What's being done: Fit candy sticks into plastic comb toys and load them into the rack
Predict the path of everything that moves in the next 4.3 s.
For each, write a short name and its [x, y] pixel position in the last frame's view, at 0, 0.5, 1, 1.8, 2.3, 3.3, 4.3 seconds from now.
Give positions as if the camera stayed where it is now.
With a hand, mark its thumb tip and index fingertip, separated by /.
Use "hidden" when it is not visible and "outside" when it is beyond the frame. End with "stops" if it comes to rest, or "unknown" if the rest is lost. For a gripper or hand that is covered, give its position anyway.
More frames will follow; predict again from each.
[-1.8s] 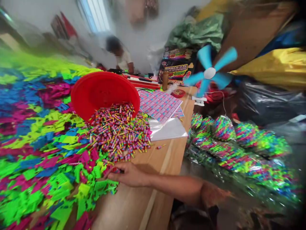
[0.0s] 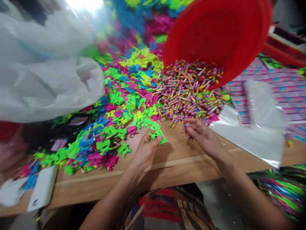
green plastic comb toy: [157, 133] [135, 146] [135, 146] [127, 142] hidden hidden hidden
pink wrapped candy stick: [186, 128] [145, 145] [143, 147] [140, 142] hidden hidden hidden
left hand: [165, 136]/[157, 132] [138, 146]/[136, 142] [140, 146]/[138, 141] [128, 139]/[127, 137] [119, 127]/[114, 121] [151, 134]/[147, 129] [153, 138]/[151, 135]
right hand: [188, 128]/[185, 121] [144, 148]/[142, 145] [145, 147]/[141, 147] [154, 140]/[150, 137] [172, 122]/[170, 123] [156, 136]/[154, 133] [154, 138]/[153, 140]

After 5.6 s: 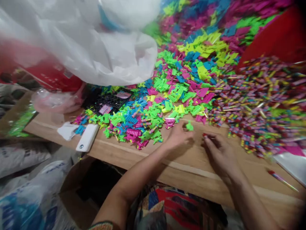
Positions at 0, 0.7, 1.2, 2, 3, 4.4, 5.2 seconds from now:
green plastic comb toy: [189, 127] [189, 134] [191, 136] hidden hidden hidden hidden
green plastic comb toy: hidden hidden hidden hidden [195, 121] [193, 131] [196, 139]
pink wrapped candy stick: hidden hidden hidden hidden hidden [202, 138] [207, 144]
left hand: [195, 134]/[191, 126] [197, 137]/[187, 131] [202, 139]/[193, 136] unknown

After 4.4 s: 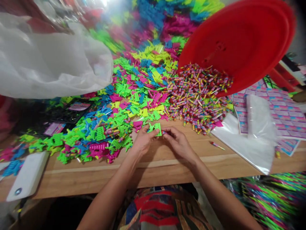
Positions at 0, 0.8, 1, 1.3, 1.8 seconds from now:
green plastic comb toy: [155, 129] [159, 135] [157, 134] [156, 135] [154, 136]
left hand: [164, 132]/[156, 126] [166, 136]/[161, 133] [164, 135]/[159, 134] [163, 137]/[157, 137] [162, 137]/[155, 134]
right hand: [165, 134]/[161, 130] [167, 138]/[165, 137] [167, 138]/[164, 139] [166, 139]/[162, 141] [163, 138]/[161, 138]

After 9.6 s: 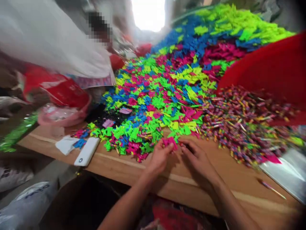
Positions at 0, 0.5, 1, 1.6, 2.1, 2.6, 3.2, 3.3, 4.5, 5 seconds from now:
pink plastic comb toy: [169, 143] [174, 149] [176, 152] [175, 151] [174, 150] [178, 153] [137, 130] [137, 130] hidden hidden
pink wrapped candy stick: [182, 145] [184, 151] [185, 155] [185, 156] [183, 155] [187, 157] [146, 135] [146, 135] hidden hidden
green plastic comb toy: hidden [174, 137] [174, 137] [174, 137] [174, 137] [174, 137] [174, 137] [174, 137] [180, 146] [179, 149]
left hand: [178, 145]/[172, 144] [181, 150]/[177, 146] [184, 151]/[180, 150] [185, 152]/[181, 150] [184, 150]/[180, 149] [187, 153]/[182, 152] unknown
right hand: [183, 147]/[179, 143] [184, 152]/[178, 150] [187, 153]/[181, 153] [188, 154]/[182, 155] [188, 154]/[182, 153] [189, 155]/[185, 154] [218, 147]/[212, 142] [225, 145]/[217, 142] [189, 149]/[184, 145] [188, 153]/[185, 148]

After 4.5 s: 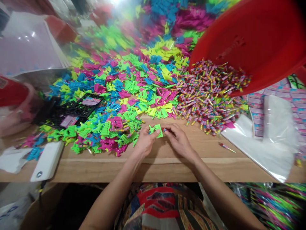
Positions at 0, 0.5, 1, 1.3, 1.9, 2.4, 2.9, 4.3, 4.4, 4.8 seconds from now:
green plastic comb toy: [156, 130] [155, 134] [156, 136] [151, 136] hidden hidden hidden hidden hidden hidden
pink wrapped candy stick: [165, 130] [165, 133] [165, 137] [162, 137] hidden hidden hidden hidden hidden hidden
green plastic comb toy: [162, 114] [162, 114] [162, 114] [162, 114] [162, 114] [166, 117] [161, 124] [161, 131] [154, 129] hidden
pink wrapped candy stick: hidden hidden hidden hidden hidden [178, 124] [171, 127] [169, 135] [165, 135] hidden
left hand: [164, 131]/[158, 126] [162, 133]/[157, 129] [164, 134]/[159, 133] [157, 134]/[153, 132] [154, 112]/[156, 110] [167, 121]/[167, 119] [168, 127]/[163, 121] [167, 134]/[162, 133] [157, 132]/[153, 129] [137, 108]/[138, 105]
right hand: [165, 131]/[160, 128] [164, 136]/[161, 131] [164, 137]/[162, 138] [164, 139]/[159, 136] [189, 125]/[189, 127] [177, 126]/[175, 122] [171, 128]/[165, 125] [169, 134]/[166, 136] [171, 134]/[167, 134] [188, 121]/[186, 123]

